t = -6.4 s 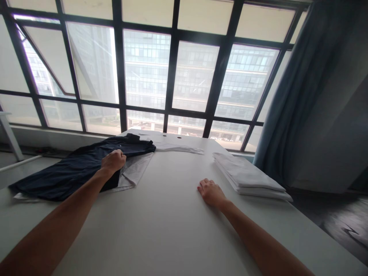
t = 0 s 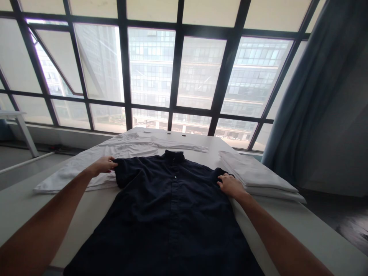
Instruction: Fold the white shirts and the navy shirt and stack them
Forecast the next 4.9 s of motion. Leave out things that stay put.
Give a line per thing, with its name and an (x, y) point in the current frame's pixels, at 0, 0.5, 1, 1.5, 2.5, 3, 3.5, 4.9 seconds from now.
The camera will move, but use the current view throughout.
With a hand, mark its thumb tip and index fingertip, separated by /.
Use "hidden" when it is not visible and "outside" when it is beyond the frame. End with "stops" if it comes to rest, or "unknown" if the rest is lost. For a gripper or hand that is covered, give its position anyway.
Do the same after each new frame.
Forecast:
navy short-sleeved shirt: (173, 211) (170, 211) (170, 209) (170, 201) (168, 198) (168, 199) (169, 199) (170, 195)
left hand: (120, 164)/(117, 164) (120, 158)/(121, 155) (149, 180)/(151, 172) (168, 168)/(169, 169) (174, 166)/(172, 170) (174, 165)/(171, 170) (173, 165)/(172, 168) (166, 159)/(167, 158)
right hand: (218, 182)/(219, 179) (214, 184)/(225, 184) (208, 179)/(209, 175) (166, 171)/(172, 169) (174, 166)/(173, 167) (172, 168)/(173, 168) (174, 166)/(174, 168) (176, 164)/(175, 163)

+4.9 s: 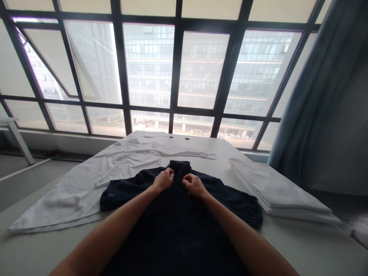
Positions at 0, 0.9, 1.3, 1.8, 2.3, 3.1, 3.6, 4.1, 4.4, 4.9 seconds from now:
navy short-sleeved shirt: (179, 221) (181, 203) (180, 205) (180, 203) (180, 203) (181, 205) (180, 205) (180, 202) stops
left hand: (173, 174)/(174, 172) (173, 162)/(172, 162) (169, 160)/(169, 159) (169, 154)/(168, 156) (170, 158)/(171, 161) (180, 171)/(181, 169) (179, 169)/(180, 170) (182, 170)/(179, 172) (174, 176)/(180, 174) (170, 167)/(172, 166)
right hand: (184, 180)/(183, 179) (192, 168)/(190, 167) (192, 168)/(191, 165) (192, 162)/(191, 156) (193, 167)/(190, 160) (188, 162)/(186, 164) (188, 163)/(187, 164) (191, 165)/(191, 165) (194, 166)/(191, 169) (197, 158)/(192, 161)

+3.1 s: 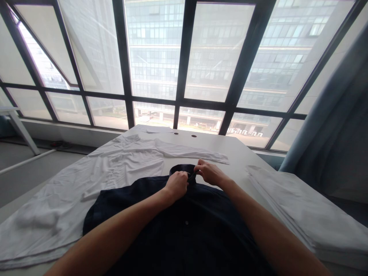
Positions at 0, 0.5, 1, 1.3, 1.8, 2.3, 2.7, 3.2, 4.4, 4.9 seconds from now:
navy short-sleeved shirt: (186, 232) (185, 230) (185, 229) (185, 229) (186, 226) (188, 224) (187, 227) (187, 230) (185, 258) (186, 273)
left hand: (187, 183)/(188, 181) (186, 181)/(187, 181) (190, 186)/(186, 187) (180, 194)/(187, 191) (175, 178)/(177, 176) (176, 169)/(175, 164) (175, 173)/(171, 171) (167, 170)/(165, 168) (116, 175)/(110, 174) (184, 208)/(177, 189)
right hand: (197, 172)/(194, 173) (197, 171)/(195, 173) (201, 176)/(200, 176) (204, 177)/(201, 182) (209, 167)/(202, 171) (200, 171)/(201, 170) (198, 173)/(199, 173) (217, 182)/(218, 181) (257, 195)/(258, 195) (197, 226)/(198, 206)

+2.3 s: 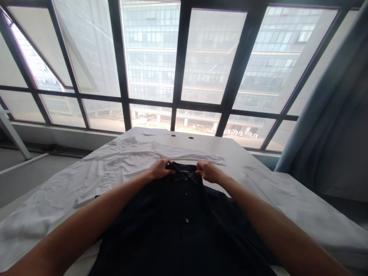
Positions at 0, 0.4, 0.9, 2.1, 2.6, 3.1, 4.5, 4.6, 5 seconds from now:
navy short-sleeved shirt: (186, 228) (185, 232) (185, 234) (183, 264) outside (183, 275) (181, 239) (180, 237) (180, 243)
left hand: (173, 172)/(172, 166) (172, 176)/(169, 174) (164, 173)/(162, 171) (111, 180)/(105, 179) (181, 212)/(174, 192) (169, 207)/(167, 207) (162, 202)/(160, 186) (161, 195)/(159, 182) (149, 183)/(151, 174)
right hand: (197, 173)/(198, 172) (196, 175)/(196, 176) (214, 184)/(216, 183) (253, 197)/(255, 196) (195, 231)/(196, 209) (195, 237)/(198, 231) (199, 191)/(204, 180) (198, 189)/(204, 179) (197, 194)/(203, 183)

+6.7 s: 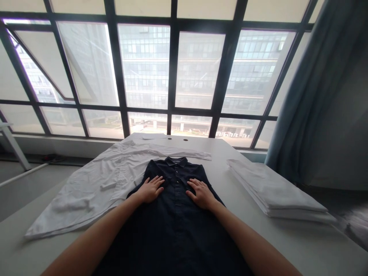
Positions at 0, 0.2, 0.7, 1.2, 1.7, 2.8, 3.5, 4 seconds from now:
navy short-sleeved shirt: (176, 219) (175, 216) (178, 241) (181, 255) (197, 272) (192, 266) (187, 227) (186, 213)
left hand: (163, 188)/(166, 181) (164, 185)/(167, 178) (144, 205)/(143, 192) (122, 250)/(118, 233) (154, 265)/(161, 247) (174, 246)/(172, 218) unknown
right hand: (187, 192)/(187, 182) (186, 187)/(186, 178) (206, 205)/(213, 192) (232, 237)/(231, 223) (241, 253)/(233, 238) (215, 250)/(208, 220) unknown

